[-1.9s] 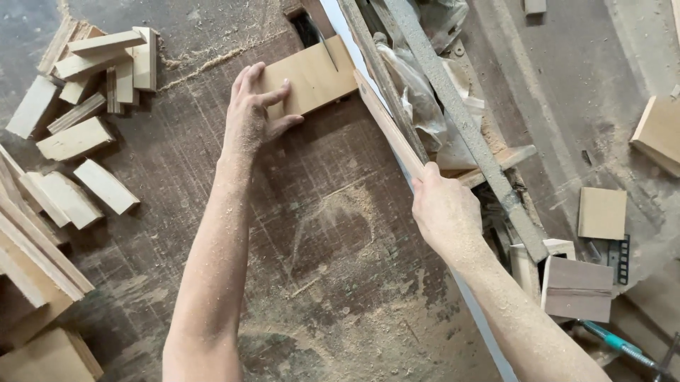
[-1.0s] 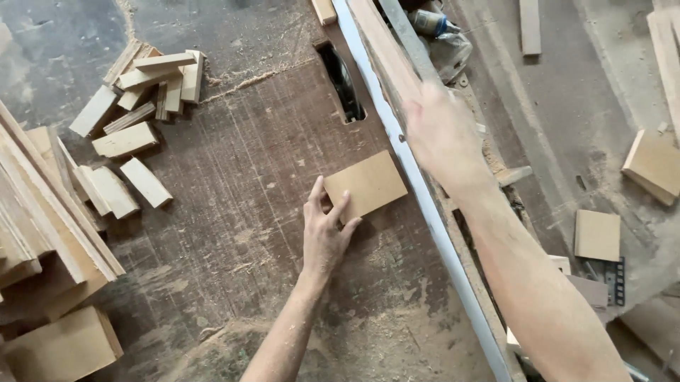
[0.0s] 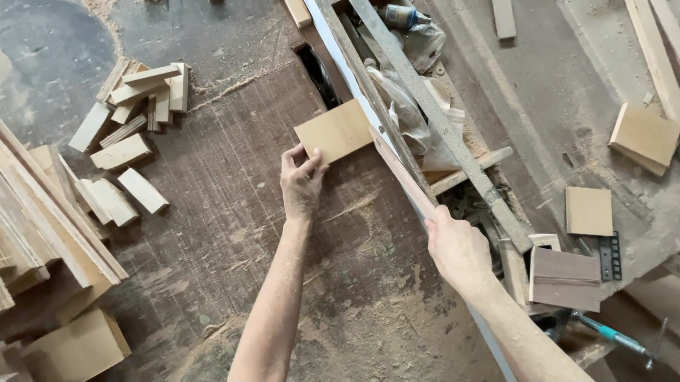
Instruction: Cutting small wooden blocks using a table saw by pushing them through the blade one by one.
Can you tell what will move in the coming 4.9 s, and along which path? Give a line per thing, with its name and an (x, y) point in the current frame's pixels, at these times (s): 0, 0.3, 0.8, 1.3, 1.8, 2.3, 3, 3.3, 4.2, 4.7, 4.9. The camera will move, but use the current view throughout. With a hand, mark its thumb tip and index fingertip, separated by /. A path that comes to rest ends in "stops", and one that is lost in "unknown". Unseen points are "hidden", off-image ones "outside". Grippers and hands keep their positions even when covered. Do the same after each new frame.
long wooden push stick: (405, 178) (390, 156) (368, 116) (335, 45) (438, 235) (413, 195) (377, 131) (361, 103) (437, 222) (406, 179) (395, 165)
tan plywood board: (335, 133) (323, 112) (300, 81) (345, 172) (366, 175) (348, 144) (314, 90) (303, 74) (372, 161) (349, 127) (340, 114)
small wooden block: hidden hidden (327, 64) (292, 4) (298, 16) (298, 16) (298, 16) (298, 16) hidden hidden hidden
small wooden block: hidden hidden hidden hidden hidden hidden hidden (323, 55) (300, 15) stops
left hand: (327, 167)/(319, 150) (316, 144)/(308, 128) (299, 111)/(291, 94) (335, 204)/(334, 190) (358, 207)/(355, 198) (343, 174)/(339, 167) (314, 119)/(310, 114) (305, 103)/(299, 97) (370, 193)/(368, 184) (348, 155)/(347, 151) (340, 145)/(339, 138)
right hand: (426, 226)/(438, 230) (411, 199)/(424, 205) (390, 159)/(401, 162) (359, 74)/(369, 79) (465, 289)/(481, 294) (438, 241)/(451, 244) (396, 175)/(408, 179) (383, 146)/(395, 148) (466, 275)/(480, 281) (428, 228)/(439, 230) (419, 212)/(429, 215)

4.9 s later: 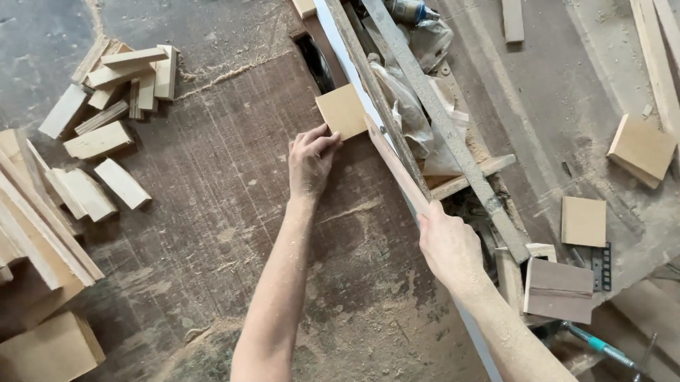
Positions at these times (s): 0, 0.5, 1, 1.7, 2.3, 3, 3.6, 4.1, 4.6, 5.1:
long wooden push stick: (398, 170) (391, 153) (381, 131) (352, 76) (438, 206) (430, 225) (445, 247) (473, 280) (454, 274) (430, 217)
tan plywood board: (342, 112) (335, 97) (323, 78) (284, 95) (388, 187) (381, 159) (380, 156) (350, 194) (390, 172) (379, 153)
small wooden block: hidden hidden hidden (313, 23) outside outside outside outside outside hidden
left hand: (341, 145)/(340, 137) (327, 133)/(325, 119) (320, 111)/(315, 99) (287, 126)/(278, 114) (390, 212)/(389, 198) (381, 187)/(374, 186) (379, 186)/(359, 129) (372, 205)/(331, 216) (388, 206)/(386, 185) (384, 180)/(380, 171)
right hand: (421, 221)/(431, 224) (412, 200)/(425, 205) (401, 177)/(414, 184) (375, 118)/(389, 121) (472, 269)/(480, 292) (456, 280)/(467, 287) (473, 308)/(487, 319) (497, 348)/(511, 366) (481, 342)/(490, 330) (454, 273)/(465, 274)

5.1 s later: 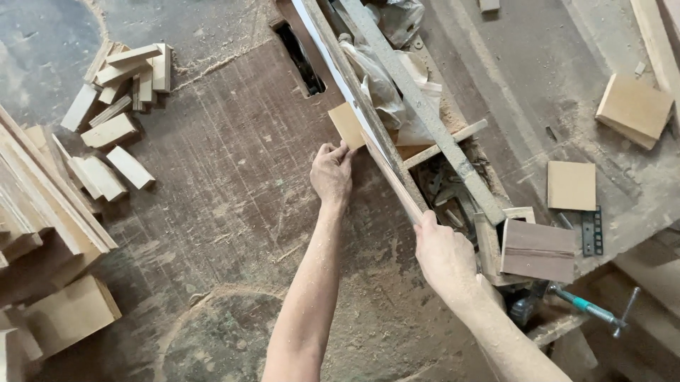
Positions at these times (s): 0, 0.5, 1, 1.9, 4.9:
long wooden push stick: (393, 180) (370, 145) (358, 128) (342, 103) outside
tan plywood board: (347, 126) (332, 95) (327, 82) (318, 66) (88, 152)
left hand: (354, 151)/(350, 143) (333, 117)/(329, 110) (325, 105)/(320, 105) (296, 61)/(294, 66) outside/(215, 364)
right hand: (417, 231)/(429, 232) (391, 192)/(402, 195) (380, 173)/(390, 176) (363, 150)/(375, 152) outside

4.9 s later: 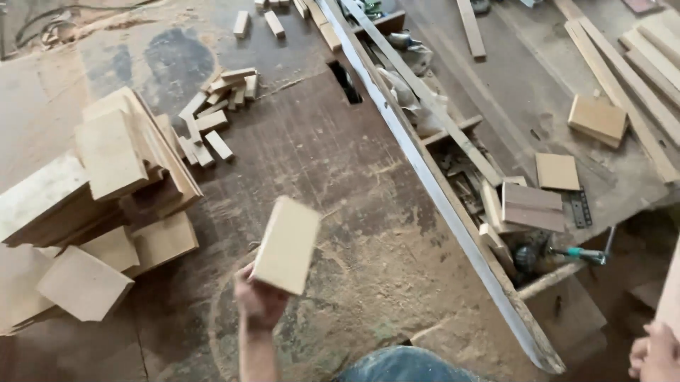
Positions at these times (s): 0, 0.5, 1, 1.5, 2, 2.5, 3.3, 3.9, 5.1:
long wooden push stick: (671, 289) (651, 277) (605, 226) (493, 191) (484, 194) (423, 170) (395, 121) (379, 98) (401, 114)
pale plywood board: (287, 245) (365, 154) (368, 147) (371, 134) (364, 141) (371, 139) (352, 109) (338, 85) (354, 116)
left hand: (252, 264)/(281, 243) (325, 148)/(350, 154) (349, 152)/(327, 142) (361, 150)/(355, 139) (367, 169)/(337, 134) (359, 166)/(353, 138) (342, 135)/(341, 114) (335, 105)/(329, 88) (348, 141)/(342, 127)
right hand: (654, 326)/(641, 328) (633, 329)/(616, 338) (593, 273)/(582, 285) (507, 237)/(510, 256) (494, 234)/(499, 254) (444, 201)/(450, 208) (409, 150)/(418, 154) (394, 122)/(401, 127) (416, 139)/(427, 146)

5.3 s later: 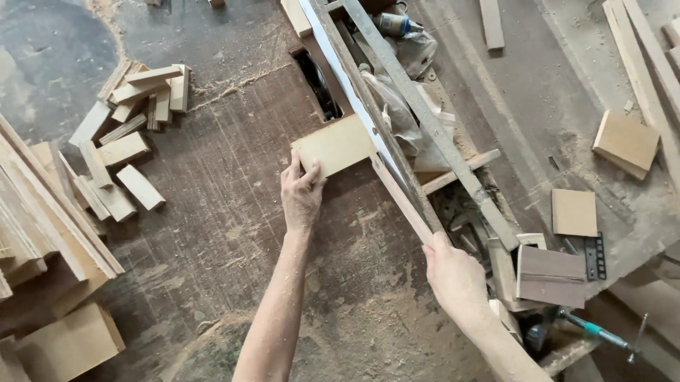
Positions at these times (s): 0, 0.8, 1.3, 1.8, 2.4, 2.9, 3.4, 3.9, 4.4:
long wooden push stick: (404, 204) (372, 145) (348, 99) (353, 38) (405, 198) (379, 153) (358, 115) (327, 48) (415, 210)
pale plywood board: (334, 147) (311, 108) (295, 88) (340, 154) (343, 148) (321, 110) (301, 82) (341, 156) (354, 153)
small pale wooden block: hidden hidden (311, 47) (297, 21) (297, 21) (297, 21) (297, 21) hidden hidden
small pale wooden block: hidden hidden hidden hidden hidden hidden (321, 66) (293, 17) (297, 17)
left hand: (324, 183)/(317, 163) (303, 141)/(297, 120) (291, 119)/(285, 100) (336, 183)/(329, 174) (337, 176)/(333, 169) (317, 139)/(314, 131) (302, 107)/(299, 100) (336, 180)/(336, 174) (352, 180)/(350, 178)
right hand: (427, 250)/(438, 250) (391, 188)/(403, 191) (366, 138)/(376, 140) (383, 99)/(393, 104) (426, 245)/(437, 246) (398, 198)/(410, 201) (377, 158)/(388, 161) (353, 85)/(362, 84) (437, 258)/(449, 262)

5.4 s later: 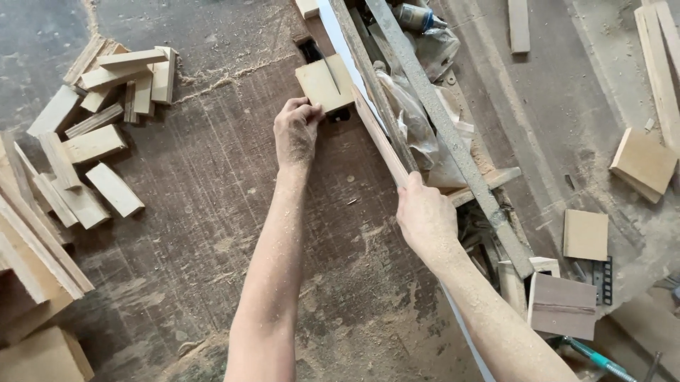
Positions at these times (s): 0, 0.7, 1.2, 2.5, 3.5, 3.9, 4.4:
long wooden push stick: (381, 140) (350, 20) (425, 230) (391, 156) (371, 111) (338, 34) hidden
pale plywood board: (322, 85) (344, 171) (375, 161) (340, 100) (306, 69) (240, 232) (31, 257)
small pale wooden block: hidden hidden hidden hidden (325, 45) outside (138, 120)
left hand: (320, 109)/(320, 106) (343, 196)/(341, 195) (373, 188)/(373, 183) (333, 105)/(327, 110) (298, 59)/(278, 79) (243, 232)/(249, 236) outside
right hand: (399, 189)/(410, 192) (384, 81)/(391, 87) (451, 283)/(462, 285) (410, 212)/(423, 217) (390, 162)/(403, 167) (375, 81)/(379, 87) unknown

